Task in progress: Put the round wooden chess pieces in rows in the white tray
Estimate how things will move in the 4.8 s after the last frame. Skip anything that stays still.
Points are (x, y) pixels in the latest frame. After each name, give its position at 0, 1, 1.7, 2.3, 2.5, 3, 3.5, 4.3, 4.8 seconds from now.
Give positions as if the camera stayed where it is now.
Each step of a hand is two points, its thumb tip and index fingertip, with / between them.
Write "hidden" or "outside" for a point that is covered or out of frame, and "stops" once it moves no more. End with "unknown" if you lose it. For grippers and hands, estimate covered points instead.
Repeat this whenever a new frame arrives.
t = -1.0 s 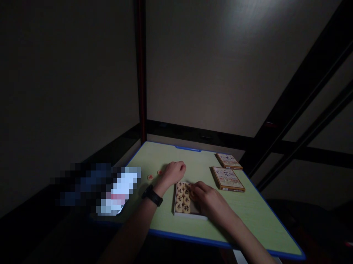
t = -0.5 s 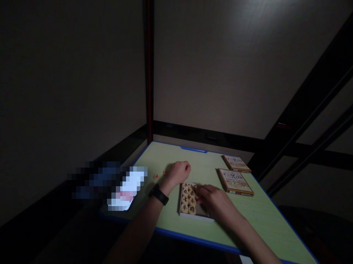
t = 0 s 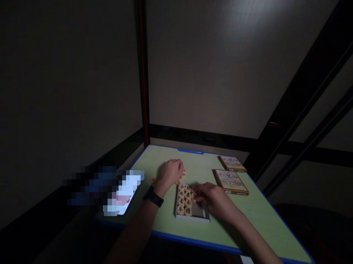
round wooden chess piece, red character: hidden (188, 172) (184, 174) (185, 166) (187, 165) (186, 167) (183, 169) (160, 157) (154, 158)
left hand: (179, 163)/(180, 167) (168, 172)/(170, 172) (171, 173)/(173, 174) (179, 166)/(181, 165) (187, 164)/(189, 166) (183, 167)/(185, 169) (185, 171)/(184, 169) (163, 156)/(160, 155) (157, 155)/(154, 157)
right hand: (200, 196)/(193, 192) (192, 175)/(184, 173) (184, 178)/(181, 177) (185, 167)/(183, 167) (186, 167)/(183, 164) (183, 170)/(183, 166) (181, 171)/(181, 168) (177, 169)/(170, 169) (166, 173)/(163, 174)

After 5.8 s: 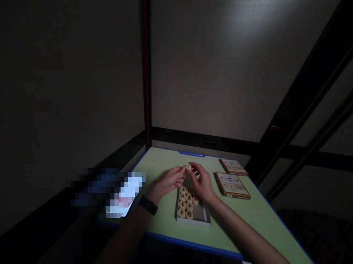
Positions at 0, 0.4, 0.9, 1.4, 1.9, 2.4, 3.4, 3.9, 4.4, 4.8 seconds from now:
round wooden chess piece, red character: (189, 167) (192, 170) (187, 175) (187, 176) (201, 196) (203, 196) hidden hidden hidden hidden
round wooden chess piece, red character: hidden hidden hidden hidden hidden hidden hidden (178, 170) (183, 166) (173, 162)
left hand: (188, 169)/(187, 172) (187, 165)/(185, 172) (189, 167)/(186, 177) (189, 167)/(186, 179) (185, 163)/(184, 177) (185, 163)/(184, 177) (180, 163)/(182, 169) (179, 165)/(182, 166) (182, 164)/(182, 166) (175, 159)/(174, 158)
right hand: (189, 170)/(188, 165) (191, 171)/(190, 166) (188, 176)/(185, 171) (189, 177)/(186, 172) (204, 203)/(201, 201) (209, 200)/(208, 199) (179, 178)/(176, 174) (181, 174)/(178, 172) (184, 169)/(182, 165) (182, 171)/(180, 165)

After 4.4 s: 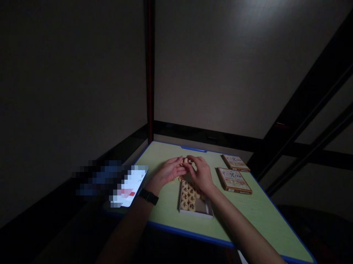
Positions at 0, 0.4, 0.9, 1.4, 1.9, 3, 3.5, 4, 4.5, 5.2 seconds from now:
round wooden chess piece, red character: (185, 161) (176, 156) (167, 154) (168, 156) (168, 160) (185, 163) (186, 164) hidden hidden hidden
round wooden chess piece, red character: hidden hidden hidden hidden hidden (190, 164) (190, 165) (188, 166) (189, 166) (193, 172)
left hand: (184, 159)/(185, 160) (177, 153)/(176, 152) (167, 153)/(165, 151) (170, 155)/(168, 152) (171, 156)/(170, 156) (186, 161)/(186, 162) (187, 163)/(186, 164) (187, 164)/(187, 165) (188, 165)/(187, 167) (187, 161)/(184, 163)
right hand: (187, 163)/(185, 159) (185, 165)/(182, 160) (176, 175)/(176, 175) (182, 176)/(179, 174) (181, 174)/(179, 170) (191, 165)/(187, 162) (185, 168)/(187, 166) (187, 168)/(185, 163) (186, 169)/(186, 165) (192, 174)/(192, 174)

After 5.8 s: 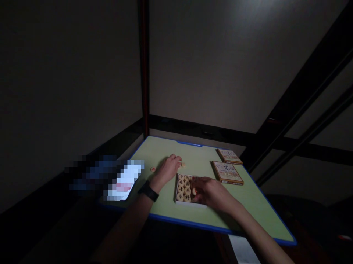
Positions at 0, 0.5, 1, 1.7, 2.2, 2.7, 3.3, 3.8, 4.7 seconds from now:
round wooden chess piece, red character: (183, 164) (183, 164) (183, 164) (183, 164) (183, 164) (194, 167) (195, 191) (195, 191) (201, 175)
left hand: (178, 163)/(181, 164) (179, 164)/(181, 165) (179, 164)/(181, 166) (179, 164)/(182, 166) (174, 161)/(175, 161) (175, 162)/(176, 162) (176, 162)/(177, 163) (180, 161)/(179, 159) (187, 163)/(188, 161)
right hand: (197, 197)/(195, 194) (196, 194)/(192, 193) (198, 192)/(192, 197) (196, 193)/(191, 195) (184, 164)/(182, 166) (194, 169)/(190, 164) (194, 196)/(193, 190) (193, 196)/(191, 185) (201, 178)/(197, 176)

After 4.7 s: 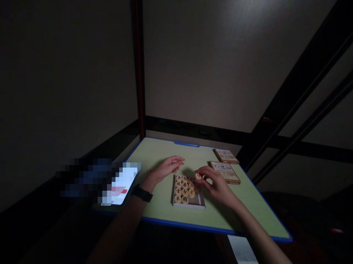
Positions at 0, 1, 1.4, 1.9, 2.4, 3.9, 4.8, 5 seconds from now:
round wooden chess piece, red character: (198, 176) hidden hidden hidden (198, 195) hidden hidden hidden
round wooden chess piece, red character: hidden hidden hidden hidden (177, 162) hidden (198, 194) (198, 194)
left hand: (184, 164)/(185, 162) (182, 159)/(179, 160) (181, 160)/(179, 161) (181, 160)/(178, 160) (184, 167)/(180, 161) (173, 155)/(173, 154) (150, 176)/(154, 172) (149, 172)/(154, 173)
right hand: (198, 179)/(193, 176) (200, 195)/(191, 192) (200, 195)/(190, 192) (198, 188)/(192, 186) (198, 180)/(193, 177) (198, 194)/(193, 189) (175, 169)/(173, 169) (178, 168)/(175, 169)

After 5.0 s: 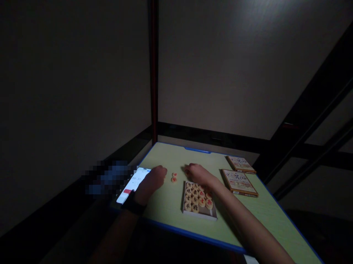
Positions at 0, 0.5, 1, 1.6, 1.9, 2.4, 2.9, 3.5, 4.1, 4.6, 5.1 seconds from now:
round wooden chess piece, red character: (186, 173) (189, 170) hidden hidden hidden (194, 162) hidden hidden hidden hidden hidden
left hand: (161, 176)/(165, 178) (167, 177)/(170, 179) (175, 181)/(177, 181) (188, 164)/(190, 163) (191, 165)/(194, 164) (187, 164)/(191, 162) (187, 165)/(191, 162) (187, 168)/(191, 162) (188, 168)/(194, 163) (186, 166)/(190, 159) (186, 167)/(191, 160)
right hand: (188, 174)/(186, 175) (192, 174)/(190, 177) (192, 174)/(189, 176) (191, 161)/(189, 161) (190, 163)/(191, 161) (192, 160)/(194, 161) (191, 161)/(191, 163) (190, 163)/(188, 164) (190, 164)/(191, 163) (187, 164)/(190, 162) (189, 165)/(190, 161)

